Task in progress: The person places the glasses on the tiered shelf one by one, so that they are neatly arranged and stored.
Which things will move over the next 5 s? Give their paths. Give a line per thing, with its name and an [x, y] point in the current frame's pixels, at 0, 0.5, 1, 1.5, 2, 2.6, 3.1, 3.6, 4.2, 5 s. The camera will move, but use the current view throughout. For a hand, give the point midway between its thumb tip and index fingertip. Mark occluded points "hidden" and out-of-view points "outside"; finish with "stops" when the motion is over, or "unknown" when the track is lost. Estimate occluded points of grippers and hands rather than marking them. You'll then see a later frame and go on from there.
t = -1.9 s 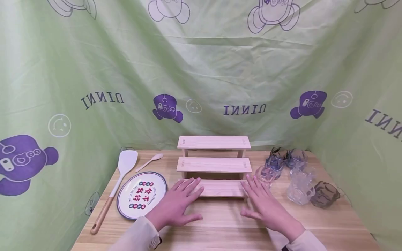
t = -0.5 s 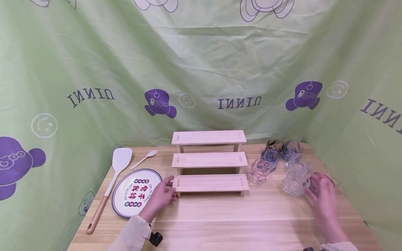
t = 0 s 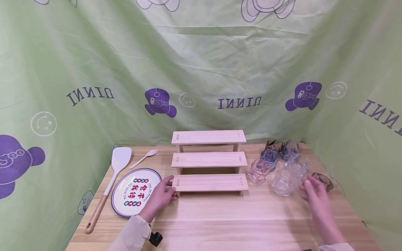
clear faceted glass: [286, 183] [283, 184] [283, 186] [277, 166] [209, 131] [184, 127] stops
right hand: [308, 179] [287, 181] [285, 185] [276, 164] [207, 129] [182, 124] [217, 129] [265, 156] [263, 168] [265, 172]

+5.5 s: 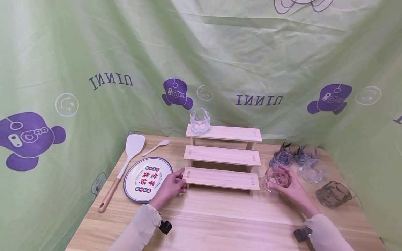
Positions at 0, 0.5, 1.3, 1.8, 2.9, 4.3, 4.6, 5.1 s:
pink faceted glass: [276, 179] [276, 180] [275, 181] [275, 167] [224, 125] stops
right hand: [277, 176] [275, 178] [273, 177] [272, 164] [220, 120] [289, 160] [288, 161] [286, 163]

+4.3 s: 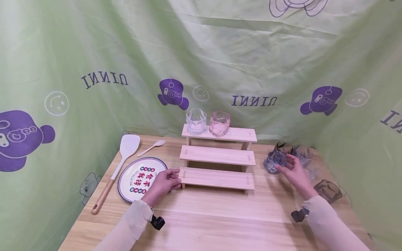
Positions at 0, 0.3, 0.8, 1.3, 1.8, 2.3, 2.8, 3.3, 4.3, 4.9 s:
blue-gray faceted glass: [274, 162] [275, 162] [274, 165] [272, 167] [272, 170] [272, 170] [271, 170] [275, 154] [245, 126] [244, 125]
right hand: [284, 161] [282, 161] [280, 164] [276, 163] [275, 166] [272, 167] [272, 166] [277, 149] [244, 120] [257, 122]

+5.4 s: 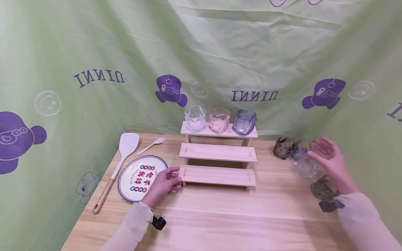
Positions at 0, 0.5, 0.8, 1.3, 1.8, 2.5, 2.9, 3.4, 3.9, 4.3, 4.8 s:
smoky brown faceted glass: [323, 188] [326, 187] [315, 183] [291, 177] [287, 176] [284, 174] [284, 175] [271, 159] [216, 145] [196, 144] [195, 146]
right hand: [318, 146] [330, 172] [318, 174] [298, 169] [287, 170] [284, 171] [283, 170] [268, 154] [212, 142] [191, 141] [190, 142]

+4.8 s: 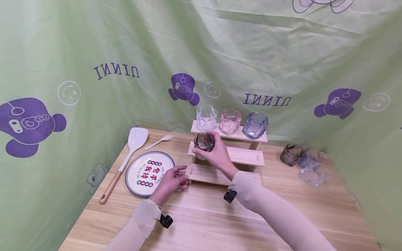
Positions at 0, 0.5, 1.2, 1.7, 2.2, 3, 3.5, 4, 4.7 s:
clear faceted glass: [313, 174] [313, 174] [313, 174] [314, 174] [316, 173] [307, 178] [306, 178] [306, 177] [295, 170]
right hand: [201, 141] [204, 145] [216, 151] [300, 158] [325, 168] [311, 171] [308, 172] [307, 173] [295, 164]

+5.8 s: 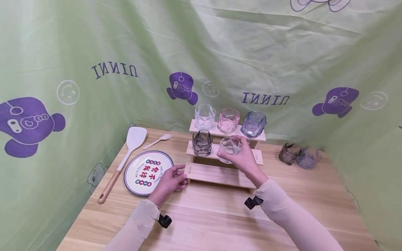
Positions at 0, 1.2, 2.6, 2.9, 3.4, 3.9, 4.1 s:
blue-gray faceted glass: [308, 158] [308, 158] [304, 173] [304, 173] [305, 174] [303, 174] [302, 173]
right hand: [226, 145] [271, 146] [313, 164] [305, 166] [309, 169] [305, 169] [304, 167]

